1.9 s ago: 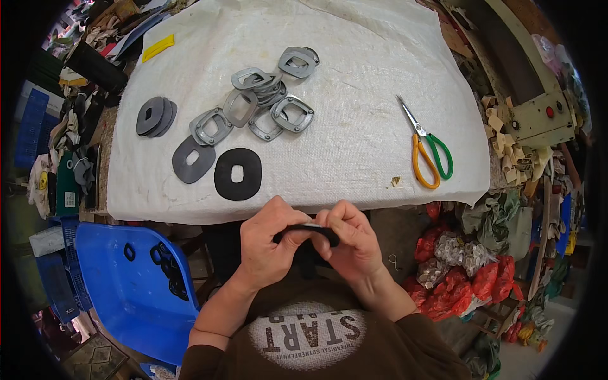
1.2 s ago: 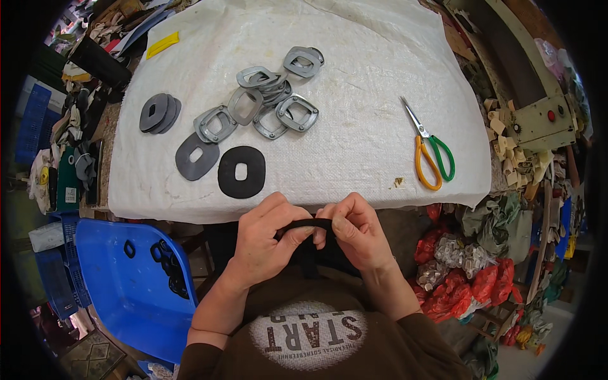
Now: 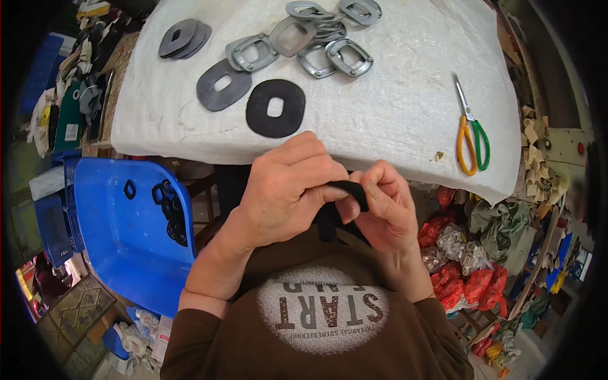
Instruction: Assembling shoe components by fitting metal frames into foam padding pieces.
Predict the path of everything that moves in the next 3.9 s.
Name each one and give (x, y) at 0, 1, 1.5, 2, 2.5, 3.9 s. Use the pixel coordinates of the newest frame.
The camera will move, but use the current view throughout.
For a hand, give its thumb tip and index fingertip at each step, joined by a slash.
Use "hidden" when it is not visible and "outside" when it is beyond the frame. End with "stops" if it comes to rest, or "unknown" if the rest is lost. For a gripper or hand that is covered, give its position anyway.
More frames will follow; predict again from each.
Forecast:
black foam-wrapped frame: (342, 190) (347, 201) (349, 170) (349, 171) (354, 188) (356, 186)
left hand: (342, 189)/(343, 181) (348, 200)/(352, 189) (355, 179)/(351, 161) (345, 165)/(344, 167) (345, 174)/(346, 177) (357, 191)/(351, 182)
right hand: (376, 186)/(369, 194) (378, 194)/(366, 203) (355, 185)/(361, 174) (383, 162)/(368, 150) (394, 178)/(383, 181) (391, 184)/(370, 182)

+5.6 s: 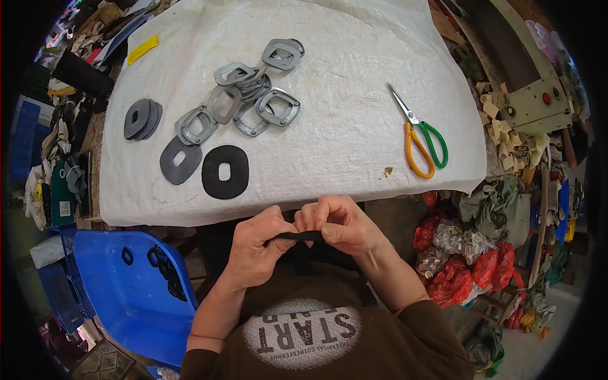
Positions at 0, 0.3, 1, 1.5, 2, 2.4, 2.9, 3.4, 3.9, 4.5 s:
black foam-wrapped frame: (299, 237) (303, 246) (298, 239) (296, 239) (296, 226) (299, 222) (292, 218) (307, 217) (305, 215) (305, 205)
left hand: (301, 240)/(293, 237) (306, 247)/(302, 240) (301, 240)/(295, 233) (299, 239)/(294, 235) (302, 230)/(296, 226) (302, 226)/(297, 223) (292, 221)/(291, 221) (304, 224)/(297, 216) (302, 219)/(300, 208) (295, 209)/(289, 203)
right hand: (324, 229)/(321, 229) (327, 235)/(317, 237) (319, 226)/(320, 228) (314, 219)/(295, 204) (315, 224)/(299, 215) (319, 221)/(305, 212) (314, 217)/(304, 199) (317, 210)/(324, 195) (317, 211)/(322, 208) (319, 201)/(324, 200)

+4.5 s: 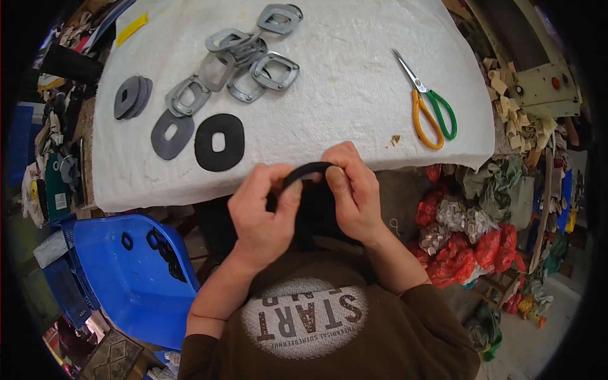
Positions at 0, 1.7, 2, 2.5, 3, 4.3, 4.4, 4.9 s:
black foam-wrapped frame: (306, 175) (305, 193) (301, 204) (308, 203) (296, 184) (284, 191) (260, 196) hidden
left hand: (295, 179)/(289, 173) (287, 183)/(299, 190) (299, 189)/(299, 205) (300, 184)/(300, 206) (270, 183)/(285, 195) (260, 182)/(268, 173) (231, 187)/(244, 179) (156, 258)/(154, 255)
right hand: (322, 170)/(327, 170) (321, 177)/(312, 182) (318, 177)/(309, 186) (319, 172)/(311, 192) (324, 174)/(305, 167) (291, 210)/(293, 177) (270, 220)/(265, 182) (245, 158)/(236, 143)

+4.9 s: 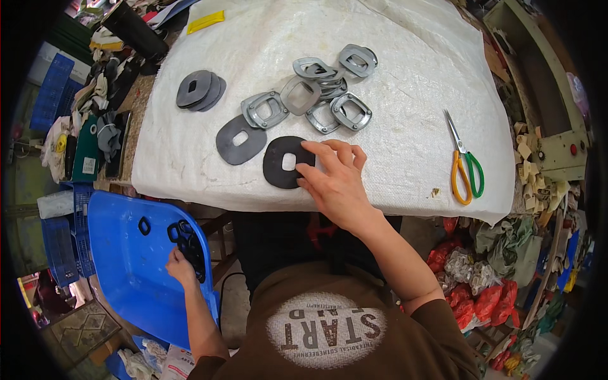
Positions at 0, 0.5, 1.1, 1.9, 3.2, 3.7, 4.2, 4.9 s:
black oval foam pad: (289, 161) (316, 163) (338, 170) stops
silver metal frame: (351, 111) (351, 111) (392, 132) (352, 185) (347, 169) (341, 170) stops
left hand: (173, 250)/(171, 246) (321, 204)/(330, 175) (334, 200)/(343, 182) (339, 196)/(344, 173) (305, 190)/(314, 178) stops
right hand: (308, 181)/(305, 166) (339, 187)/(341, 168) (405, 125)/(401, 120) (360, 232)/(371, 216) (355, 195)/(360, 161) (351, 196)/(355, 162) stops

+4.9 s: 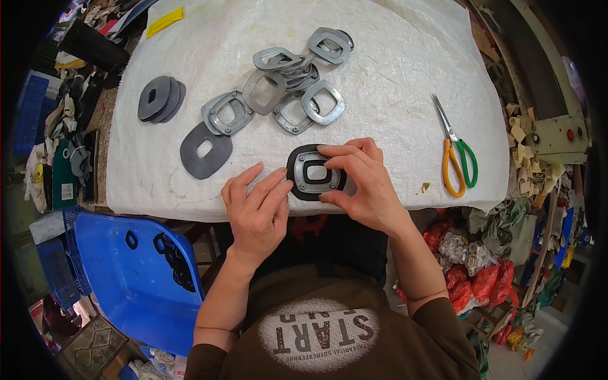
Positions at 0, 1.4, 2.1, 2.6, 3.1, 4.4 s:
black oval foam pad: (316, 172) (317, 172) (321, 196) (340, 222) (337, 229) (341, 235)
silver metal frame: (317, 172) (318, 172) (323, 199) (340, 225) (337, 232) (341, 239)
left hand: (279, 197)/(288, 184) (279, 201)/(300, 183) (299, 205)/(306, 189) (324, 222)/(334, 221) (319, 229)/(327, 226) (322, 238)/(326, 238)
right hand: (331, 198)/(332, 168) (330, 195)/(330, 162) (334, 225)/(346, 198) (370, 213)/(368, 191) (363, 222)/(358, 193) (345, 242)/(359, 199)

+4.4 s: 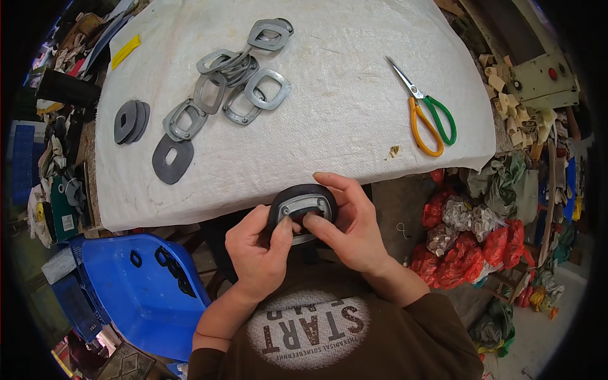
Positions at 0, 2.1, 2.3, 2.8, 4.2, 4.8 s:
black oval foam pad: (303, 213) (314, 215) (316, 213) (312, 209) (290, 196) (280, 197)
silver metal frame: (304, 218) (315, 218) (317, 216) (313, 212) (291, 199) (281, 199)
scissors with orange and green handles: (419, 96) (419, 96) (419, 96) (419, 96) (336, 233) (398, 144)
left hand: (284, 219)/(289, 219) (297, 219)/(302, 216) (299, 217)/(303, 211) (296, 213)/(303, 210) (268, 208)/(275, 207) (262, 202)/(273, 201)
right hand: (309, 221)/(318, 174) (326, 211)/(335, 179) (326, 213)/(328, 179) (357, 187)/(359, 162) (340, 263)/(341, 220) (391, 177)/(406, 140)

